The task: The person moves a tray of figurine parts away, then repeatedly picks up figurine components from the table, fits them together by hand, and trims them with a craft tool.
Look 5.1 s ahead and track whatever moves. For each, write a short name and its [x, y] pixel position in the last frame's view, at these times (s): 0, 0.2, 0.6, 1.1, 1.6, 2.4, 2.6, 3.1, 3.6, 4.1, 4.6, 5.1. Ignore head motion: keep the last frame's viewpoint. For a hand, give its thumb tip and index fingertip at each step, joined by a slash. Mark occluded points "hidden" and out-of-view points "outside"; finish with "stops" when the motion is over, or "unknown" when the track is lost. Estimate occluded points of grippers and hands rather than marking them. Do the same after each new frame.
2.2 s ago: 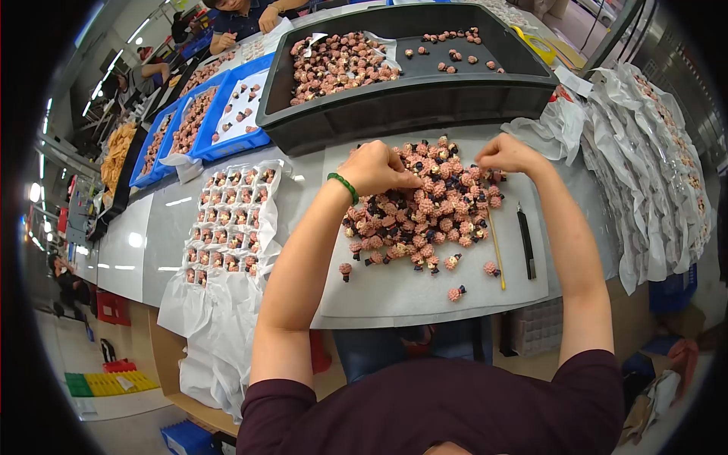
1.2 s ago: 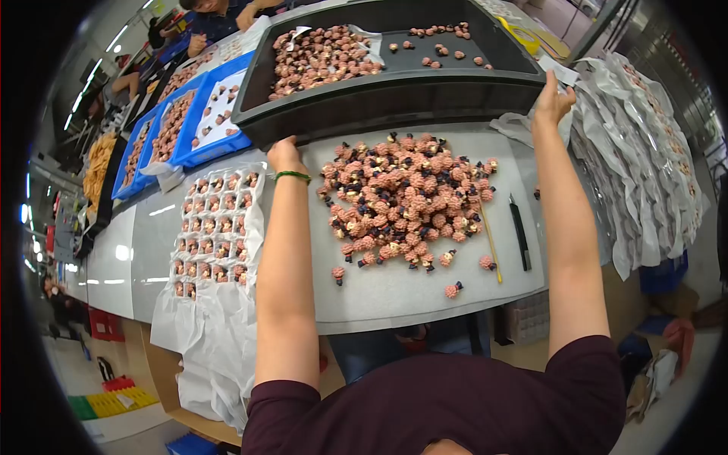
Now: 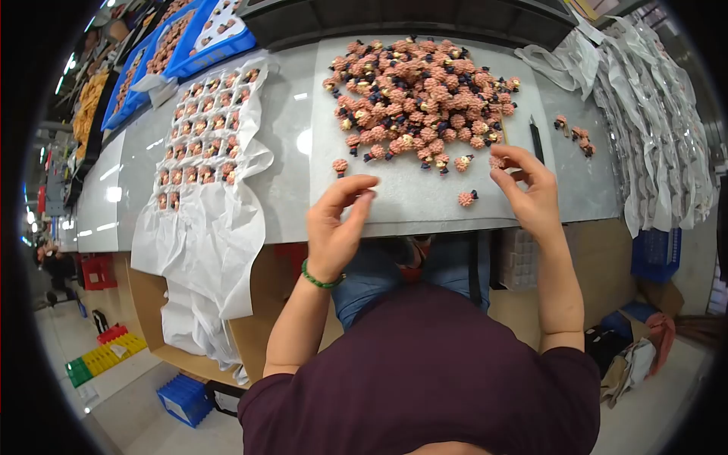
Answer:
pink-haired figurine: [497, 163] [426, 185] [392, 195] [395, 198] [387, 193] [388, 199] [388, 201] [388, 204] [397, 197] [362, 206] [185, 200] hidden
pink-haired figurine: [466, 198] [466, 198] [466, 198] [466, 198] [464, 199] [413, 206] [414, 207] [411, 205] [410, 218] [344, 226] [183, 203] [185, 204]
left hand: [365, 196]/[370, 179] [392, 190]/[401, 177] [365, 193]/[379, 185] [369, 199]/[384, 182] [368, 193]/[383, 179] [398, 193]/[411, 187] [399, 197]/[411, 189] [393, 205]/[403, 181] [392, 207]/[395, 180] [341, 236]/[334, 194] [193, 203]/[182, 196] [202, 208]/[190, 198]
right hand: [493, 176]/[493, 154] [432, 186]/[430, 157] [392, 216]/[390, 196] [393, 220]/[413, 179] [453, 208]/[465, 187] [419, 214]/[421, 193] [421, 218]/[429, 189] [419, 223]/[442, 180] [420, 213]/[419, 186] [391, 193]/[380, 183] [390, 200]/[378, 195] [358, 203]/[352, 184]

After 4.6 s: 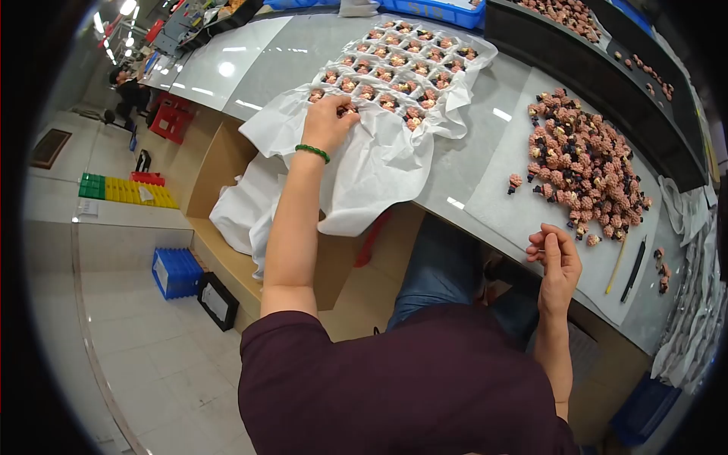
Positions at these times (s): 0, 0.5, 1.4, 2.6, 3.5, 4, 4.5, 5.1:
pink-haired figurine: [514, 182] [514, 182] [514, 182] [547, 232] [537, 230] [525, 239] [526, 233] [528, 226]
pink-haired figurine: [593, 240] [593, 240] [593, 240] [593, 240] [593, 240] [595, 237] [546, 234] [547, 239]
left hand: [355, 117]/[346, 103] [362, 127]/[353, 111] [369, 376]/[398, 418] [548, 222]/[556, 217] [541, 223]/[551, 214] [550, 222]/[558, 217] [550, 222]/[556, 222] [546, 228]/[558, 216]
right hand: [553, 235]/[543, 225] [530, 221]/[534, 204] [526, 215]/[530, 199] [559, 242]/[559, 220] [549, 257]/[563, 244] [601, 244]/[607, 233] [555, 251]/[563, 232] [552, 256]/[578, 236]

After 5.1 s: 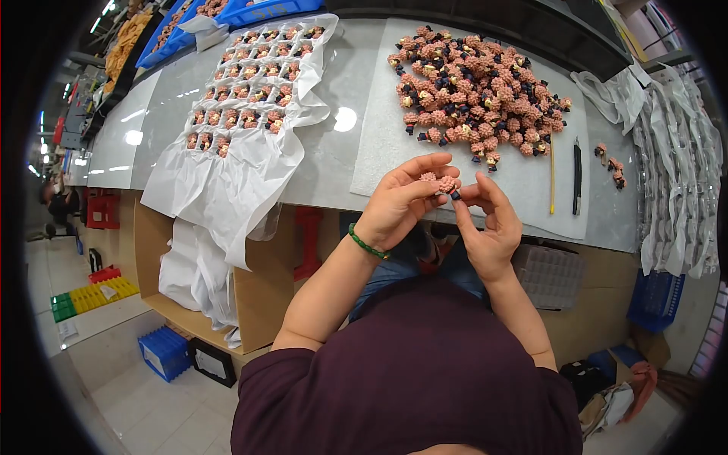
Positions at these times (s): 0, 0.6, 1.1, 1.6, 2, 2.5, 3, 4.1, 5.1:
pink-haired figurine: [428, 180] [438, 176] [364, 181] [241, 140] hidden hidden hidden hidden hidden
pink-haired figurine: [449, 187] [446, 199] [367, 192] [241, 143] stops
pink-haired figurine: [493, 160] [493, 160] [493, 160] [493, 160] [493, 160] [471, 167] [441, 169] hidden hidden
left hand: [436, 177]/[449, 159] [436, 185]/[441, 154] [367, 202]/[358, 161] [245, 148]/[237, 139] [261, 159]/[241, 138] [410, 171]/[416, 151] [428, 161]/[436, 152] [400, 200]/[407, 182] [395, 203]/[410, 189]
right hand: [460, 203]/[479, 171] [457, 198]/[461, 175] [446, 187]/[440, 173] [460, 191]/[453, 180] [513, 174]/[520, 159] [476, 183]/[480, 164] [452, 178]/[447, 162] [487, 220]/[489, 200] [497, 222]/[497, 216]

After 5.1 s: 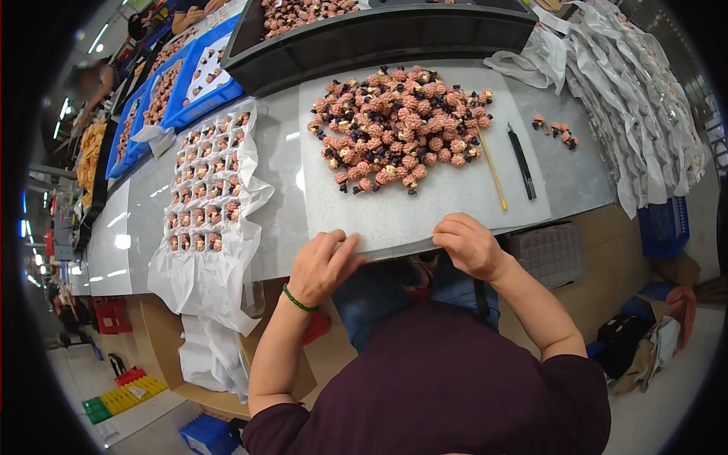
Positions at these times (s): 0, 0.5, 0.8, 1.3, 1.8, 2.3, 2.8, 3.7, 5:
pink-haired figurine: hidden hidden hidden [360, 211] [378, 210] [379, 211] [378, 213] [382, 217] hidden
left hand: [348, 254]/[354, 239] [331, 260]/[341, 250] [334, 246]/[336, 229] [353, 205]/[355, 190] [364, 205]/[368, 195] [365, 206]/[369, 192] [363, 206]/[369, 195] [365, 212]/[370, 199] [372, 208]/[378, 196]
right hand: [446, 239]/[438, 235] [446, 246]/[439, 246] [441, 239]/[435, 236] [385, 220]/[382, 204] [389, 217]/[384, 206] [390, 218]/[383, 204] [388, 221]/[382, 206] [390, 226]/[397, 195] [410, 211]/[406, 188]

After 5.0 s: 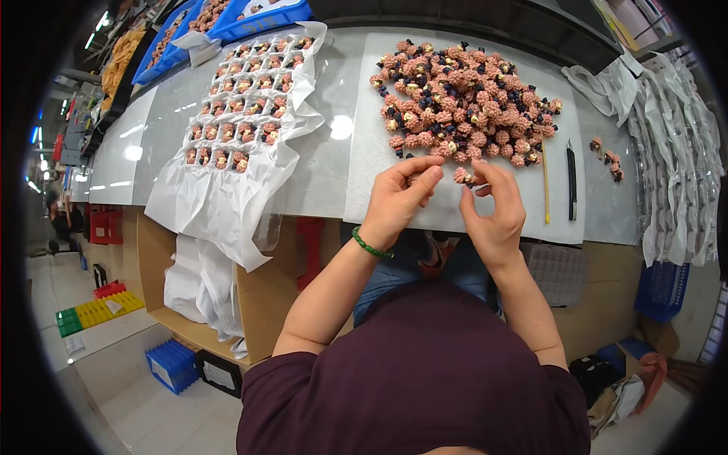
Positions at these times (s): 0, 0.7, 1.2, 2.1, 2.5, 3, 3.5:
pink-haired figurine: [463, 176] [444, 194] [443, 193] [456, 194] [462, 189] [460, 183] [463, 189]
black craft knife: [571, 181] [571, 181] [571, 181] [571, 181] [573, 168] [552, 164] [484, 204]
left hand: [434, 171]/[441, 161] [435, 187]/[444, 176] [433, 184]/[443, 173] [450, 187]/[457, 177] [461, 177]/[468, 167] [456, 192]/[467, 169] [457, 203]/[465, 172]
right hand: [470, 186]/[477, 163] [453, 206]/[460, 184] [454, 206]/[464, 184] [467, 210]/[482, 187] [579, 170]/[585, 158] [557, 172]/[556, 154] [471, 200]/[480, 192]

